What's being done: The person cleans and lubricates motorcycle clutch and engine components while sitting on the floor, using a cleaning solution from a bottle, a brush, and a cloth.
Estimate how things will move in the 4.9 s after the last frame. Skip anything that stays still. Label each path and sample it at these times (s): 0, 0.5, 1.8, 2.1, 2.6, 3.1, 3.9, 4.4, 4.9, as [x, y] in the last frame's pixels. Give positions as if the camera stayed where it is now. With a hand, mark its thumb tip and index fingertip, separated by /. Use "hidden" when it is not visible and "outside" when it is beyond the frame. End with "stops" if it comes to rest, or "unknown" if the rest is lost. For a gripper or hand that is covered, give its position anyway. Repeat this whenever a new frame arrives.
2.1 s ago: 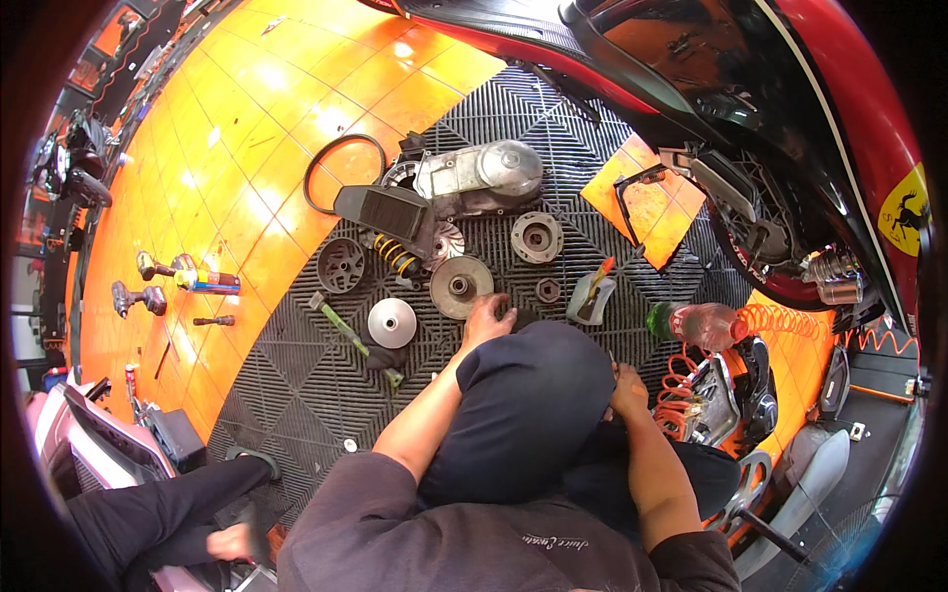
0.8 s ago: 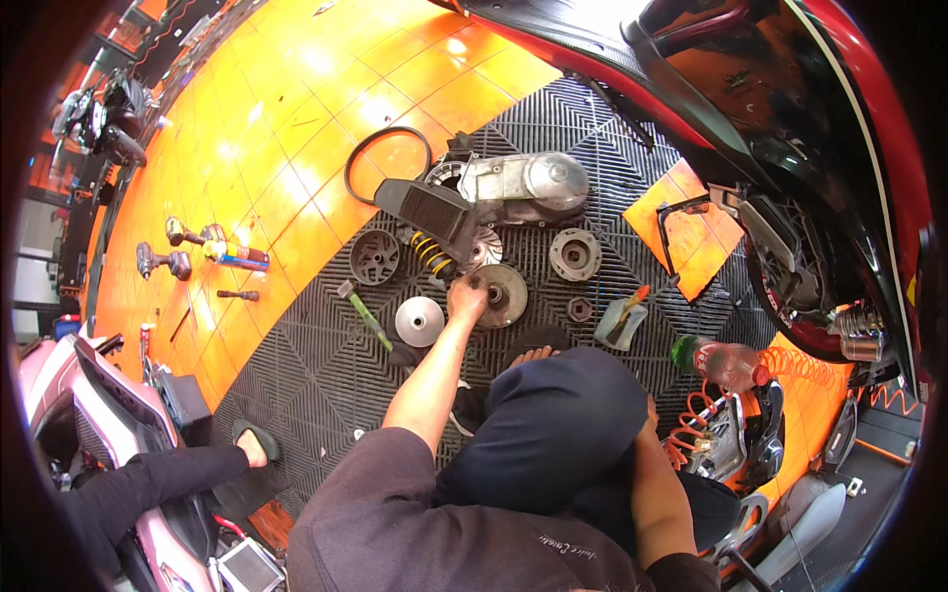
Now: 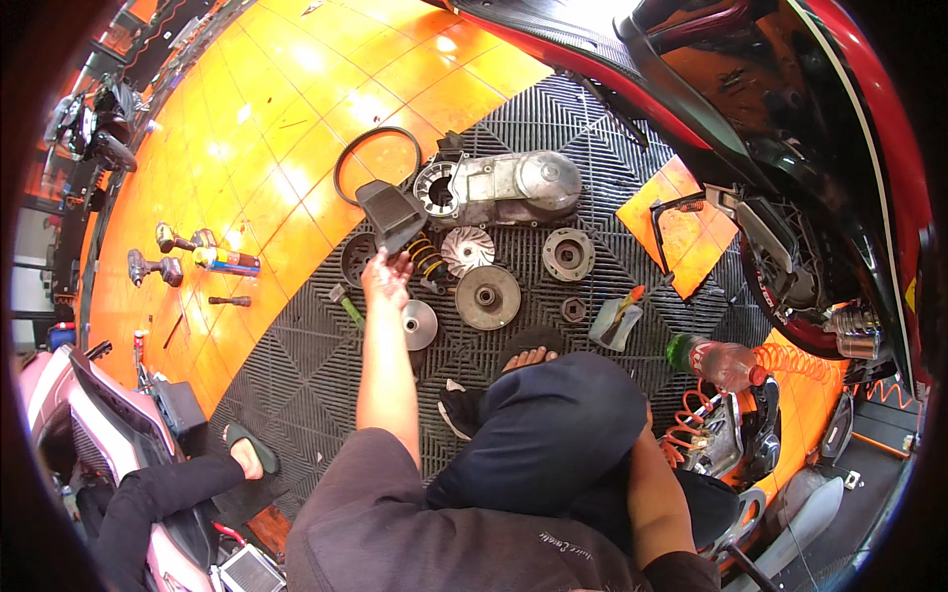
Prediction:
black air filter panel: [391, 213] [369, 221] stops
silver finned pulley face: [468, 250] [468, 250] [490, 218] [623, 254] [663, 288] [654, 297] [657, 278] [654, 282] [643, 282]
orange-handled brush: [627, 305] [627, 305] [637, 328] [664, 335] [706, 309] [703, 311] [666, 339] [681, 336] [690, 320]
left hand: [383, 247]/[388, 249] [456, 270]/[452, 252] [494, 217]/[474, 191] [623, 254]/[625, 216] [659, 268]/[655, 265] [643, 264]/[649, 274] [640, 252]/[653, 257] [649, 259]/[661, 260] [637, 255]/[642, 254]
right hand: [618, 397]/[625, 392] [623, 393]/[629, 391] [647, 329]/[648, 329] [682, 344]/[677, 349] [719, 329]/[712, 327] [714, 334]/[710, 326] [675, 356]/[677, 344] [692, 348]/[691, 343] [710, 333]/[697, 342]

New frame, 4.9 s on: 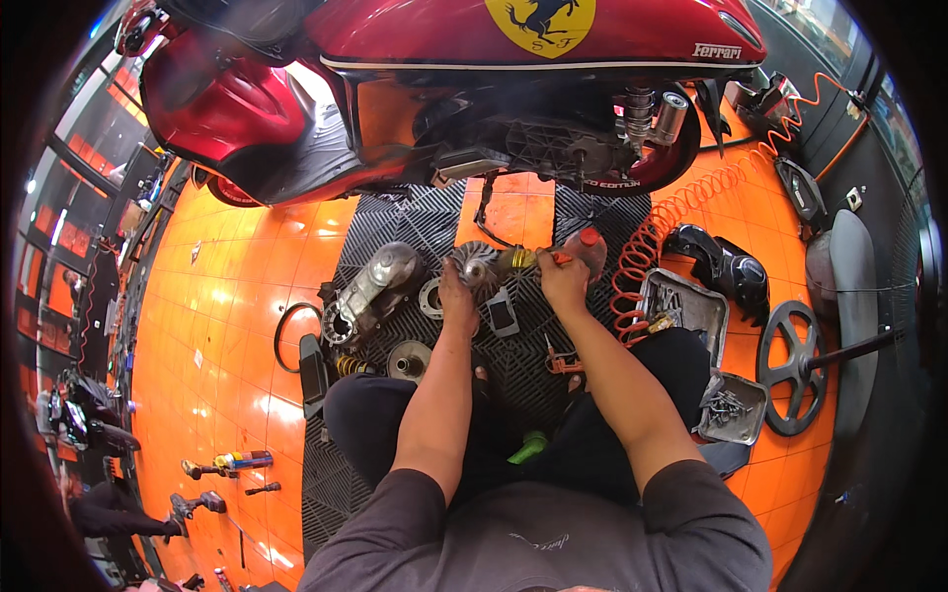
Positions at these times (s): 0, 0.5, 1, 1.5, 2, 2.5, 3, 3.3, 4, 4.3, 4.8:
silver finned pulley face: [477, 269] [484, 270] [468, 269] [459, 269] [461, 272] [460, 273] [461, 256] [442, 237] [385, 253] [402, 260] [425, 265]
orange-handled brush: [532, 259] [539, 255] [529, 251] [513, 280] [503, 283] [510, 305] [511, 325] [511, 325] hidden hidden hidden
air blow gun on orange coiled hose: [561, 361] [561, 361] [561, 361] [561, 361] [561, 361] [561, 361] [561, 361] [557, 355] [474, 268] [473, 267] [481, 257]
left hand: [445, 259]/[463, 255] [456, 257]/[474, 254] [435, 264]/[449, 258] [421, 257]/[467, 250] [429, 260]/[465, 249] [431, 261]/[445, 261] [452, 260]/[452, 251] [443, 239]/[432, 230] [367, 243]/[373, 239] [361, 250]/[388, 248] [382, 249]/[414, 246]
right hand: [538, 252]/[543, 267] [545, 251]/[547, 263] [547, 245]/[540, 252] [515, 281]/[519, 276] [511, 277]/[516, 273] [504, 306]/[516, 305] [559, 366]/[567, 337] [562, 374]/[557, 343] [456, 279]/[465, 279] [463, 275]/[470, 286] [467, 265]/[475, 274]

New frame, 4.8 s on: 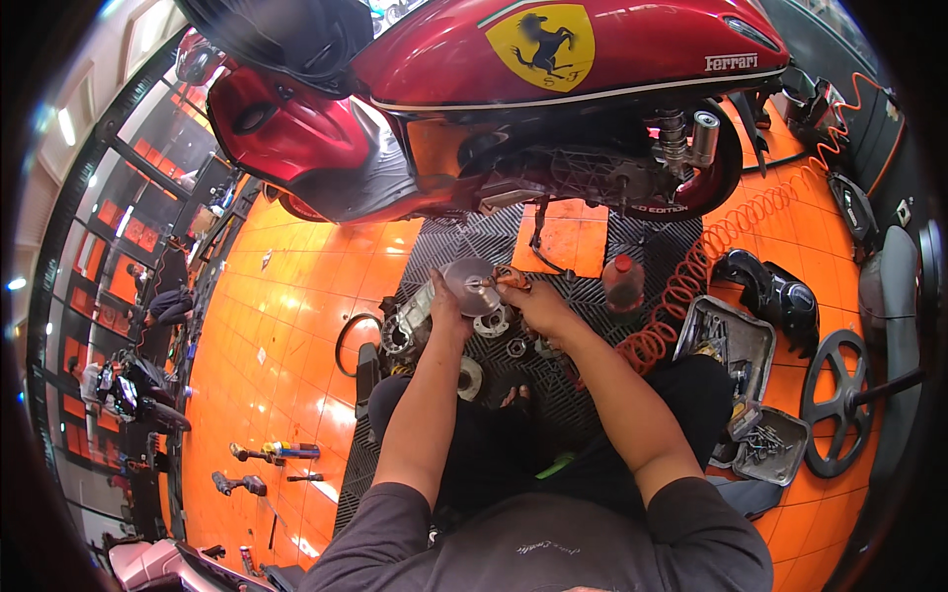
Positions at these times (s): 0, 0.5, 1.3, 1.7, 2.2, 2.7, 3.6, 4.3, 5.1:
silver finned pulley face: [472, 286] [460, 278] [456, 275] [468, 281] [490, 286] [452, 275] [452, 280] [456, 270] [482, 283]
air blow gun on orange coiled hose: [511, 280] [509, 291] [507, 293] [514, 287] [520, 275] [516, 287] [513, 288] [513, 298] [532, 277]
left hand: [432, 269]/[464, 267] [439, 273]/[448, 267] [424, 275]/[448, 268] [424, 269]/[453, 268] [447, 263]/[474, 270] [440, 277]/[452, 267] [437, 280]/[447, 270] [418, 267]/[437, 259] [452, 263]/[464, 264]
right hand: [502, 287]/[513, 296] [504, 297]/[517, 299] [500, 302]/[515, 303] [507, 298]/[519, 301] [510, 283]/[520, 291] [504, 296]/[520, 300] [490, 300]/[507, 300] [504, 306]/[516, 308] [509, 284]/[523, 295]

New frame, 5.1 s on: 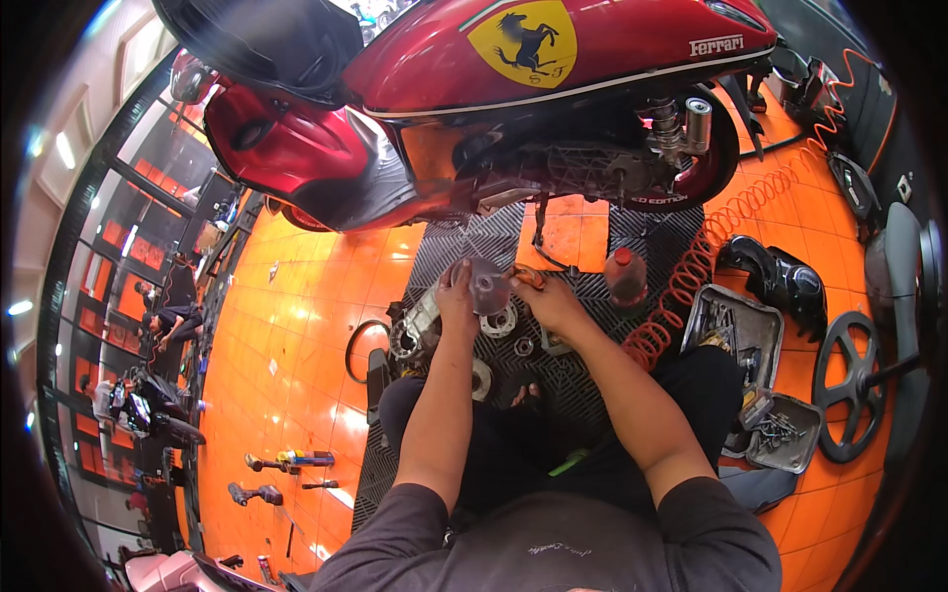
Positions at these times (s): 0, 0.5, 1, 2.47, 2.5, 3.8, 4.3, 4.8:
silver finned pulley face: [483, 286] [439, 275] [448, 293] [417, 480] [415, 478] [377, 427] [377, 427] hidden
air blow gun on orange coiled hose: [529, 277] [513, 293] [525, 285] [550, 322] [548, 321] hidden [475, 325] [394, 308]
dark steel clutch pulley with shaft: [478, 379] [478, 379] [478, 379] [478, 379] [478, 379] [472, 379] [426, 337] [379, 279]
left hand: [452, 267]/[464, 267] [436, 278]/[443, 273] [434, 266]/[460, 264] [463, 470]/[472, 467] [463, 466]/[471, 465] [462, 375]/[472, 398] [405, 348]/[423, 339] [353, 294]/[389, 287]
right hand: [508, 285]/[524, 295] [496, 301]/[515, 303] [506, 295]/[520, 298] [553, 325]/[553, 322] [551, 326]/[551, 322] [581, 386]/[585, 373] [467, 341]/[483, 332] [403, 321]/[419, 306]

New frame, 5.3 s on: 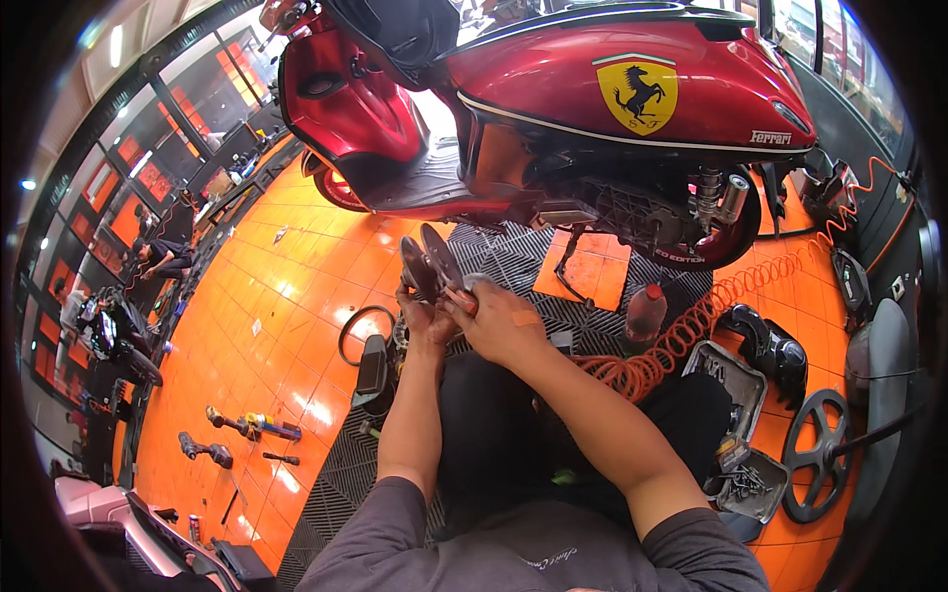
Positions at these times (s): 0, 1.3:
left hand: [404, 276]/[433, 263] [418, 281]/[442, 282]

